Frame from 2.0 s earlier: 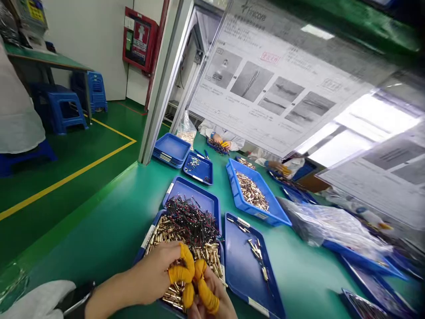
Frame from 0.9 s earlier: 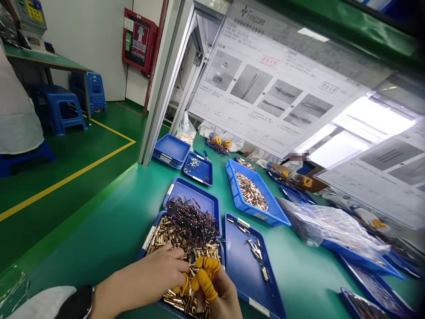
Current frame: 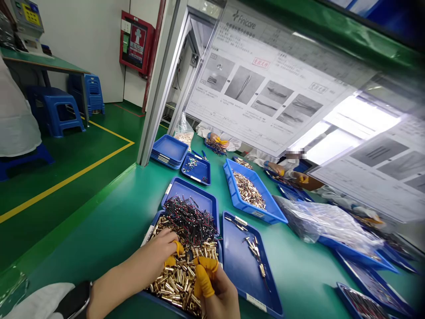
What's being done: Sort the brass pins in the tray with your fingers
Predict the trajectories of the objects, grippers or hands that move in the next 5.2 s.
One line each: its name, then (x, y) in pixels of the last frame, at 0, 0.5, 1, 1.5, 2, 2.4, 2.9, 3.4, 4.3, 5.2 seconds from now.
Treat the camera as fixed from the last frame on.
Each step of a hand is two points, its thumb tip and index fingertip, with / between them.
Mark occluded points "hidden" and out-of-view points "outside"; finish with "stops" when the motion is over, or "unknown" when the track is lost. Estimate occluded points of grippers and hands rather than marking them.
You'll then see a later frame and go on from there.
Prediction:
small black wired component: (192, 261) (188, 260) (188, 264) (188, 269) (189, 275) hidden hidden hidden hidden hidden
left hand: (154, 256)/(175, 261) (167, 252)/(184, 260) (168, 254)/(184, 265) (170, 271)/(181, 282) (174, 264)/(180, 276) (177, 273)/(185, 284) (161, 278)/(181, 292) (179, 256)/(188, 262) (186, 254)/(186, 253) (179, 254)/(179, 253)
right hand: (197, 265)/(193, 266) (190, 268)/(185, 265) (188, 268)/(185, 274) (189, 271)/(189, 272) (192, 275)/(190, 280) (187, 276)/(188, 269) (227, 258)/(227, 254) (191, 262)/(192, 263) (190, 266)/(189, 266) (191, 267)/(186, 262)

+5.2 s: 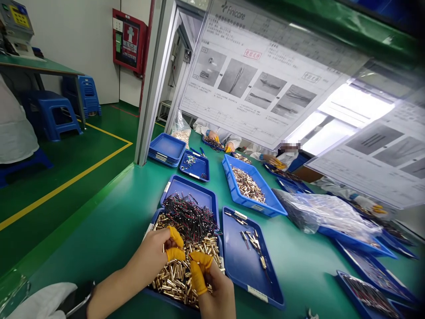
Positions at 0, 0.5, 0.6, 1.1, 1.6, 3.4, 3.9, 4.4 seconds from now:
brass pin sleeve: hidden (178, 252) (180, 255) (181, 257) (182, 259) hidden hidden hidden
left hand: (179, 250)/(179, 250) (181, 257)/(180, 257) (178, 257)/(179, 262) (181, 270)/(181, 275) (181, 261)/(181, 266) (184, 258)/(195, 260) (191, 259)/(193, 249) (190, 260)/(193, 250)
right hand: (191, 263)/(186, 258) (190, 266)/(188, 280) (189, 265)/(188, 266) (189, 266)/(191, 276) (192, 267)/(189, 261) unknown

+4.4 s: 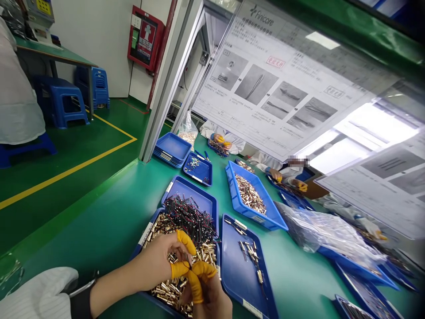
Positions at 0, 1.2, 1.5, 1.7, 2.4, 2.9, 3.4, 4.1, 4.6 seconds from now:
left hand: (188, 265)/(192, 255) (165, 254)/(182, 257) (179, 259)/(192, 263) (178, 260)/(189, 260) (174, 269)/(181, 274) (183, 273)/(184, 273) (202, 301)/(191, 289) (174, 257)/(177, 267) (181, 259)/(185, 262)
right hand: (190, 269)/(187, 273) (195, 268)/(190, 263) (191, 271)/(184, 265) (190, 272)/(183, 265) (205, 272)/(194, 263) (195, 273)/(187, 265) (181, 278)/(184, 266) (233, 274)/(233, 263) (201, 266)/(200, 255)

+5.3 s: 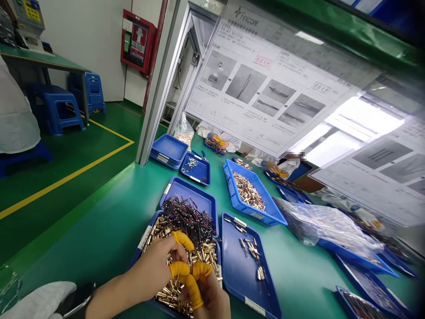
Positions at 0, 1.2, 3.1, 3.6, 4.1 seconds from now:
left hand: (182, 265)/(184, 263) (165, 268)/(176, 287) (181, 266)/(188, 266) (182, 299)/(188, 302) (185, 277)/(203, 264)

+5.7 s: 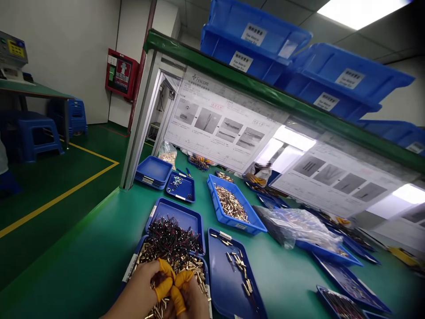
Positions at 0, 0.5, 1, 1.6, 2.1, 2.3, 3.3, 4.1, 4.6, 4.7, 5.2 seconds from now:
brass pin with black wired insert: hidden hidden hidden (176, 278) (173, 280) (173, 280) (171, 280) (176, 297) hidden hidden hidden
left hand: (170, 283)/(173, 284) (160, 293)/(164, 292) (133, 304)/(161, 307) (155, 284)/(168, 277) (164, 279)/(168, 285) (162, 279)/(167, 284) (163, 278)/(173, 280) (160, 290)/(166, 308) (164, 294)/(170, 312) (165, 296)/(172, 311) (147, 275)/(161, 278)
right hand: (169, 282)/(170, 288) (183, 283)/(184, 271) (176, 284)/(179, 296) (178, 284)/(173, 287) (176, 289)/(170, 288) (175, 290)/(170, 288) (175, 291)/(170, 297) (181, 289)/(176, 282) (172, 292)/(169, 283) (169, 293)/(167, 283) (210, 272)/(212, 265)

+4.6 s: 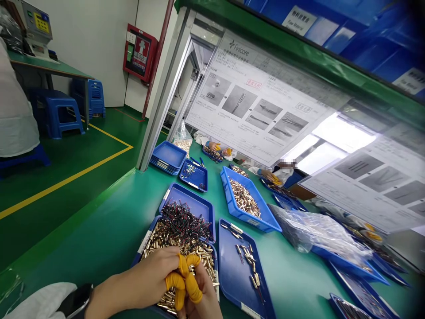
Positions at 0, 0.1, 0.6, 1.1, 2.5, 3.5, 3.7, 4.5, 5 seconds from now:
small black wired component: hidden hidden hidden hidden (182, 255) (190, 268) (190, 267) (194, 265) (187, 263)
left hand: (176, 271)/(181, 288) (177, 272)/(183, 287) (159, 251)/(172, 256) (166, 255)/(181, 254) (175, 255)/(181, 253) (184, 267)/(187, 267) (185, 266)/(187, 267) (180, 261)/(182, 268) (174, 259)/(182, 267)
right hand: (184, 271)/(180, 262) (182, 272)/(178, 261) (221, 259)/(222, 253) (194, 264)/(191, 266) (184, 269)/(179, 268) (198, 270)/(191, 270) (194, 270)/(187, 271) (195, 267)/(191, 282) (191, 276)/(185, 271)

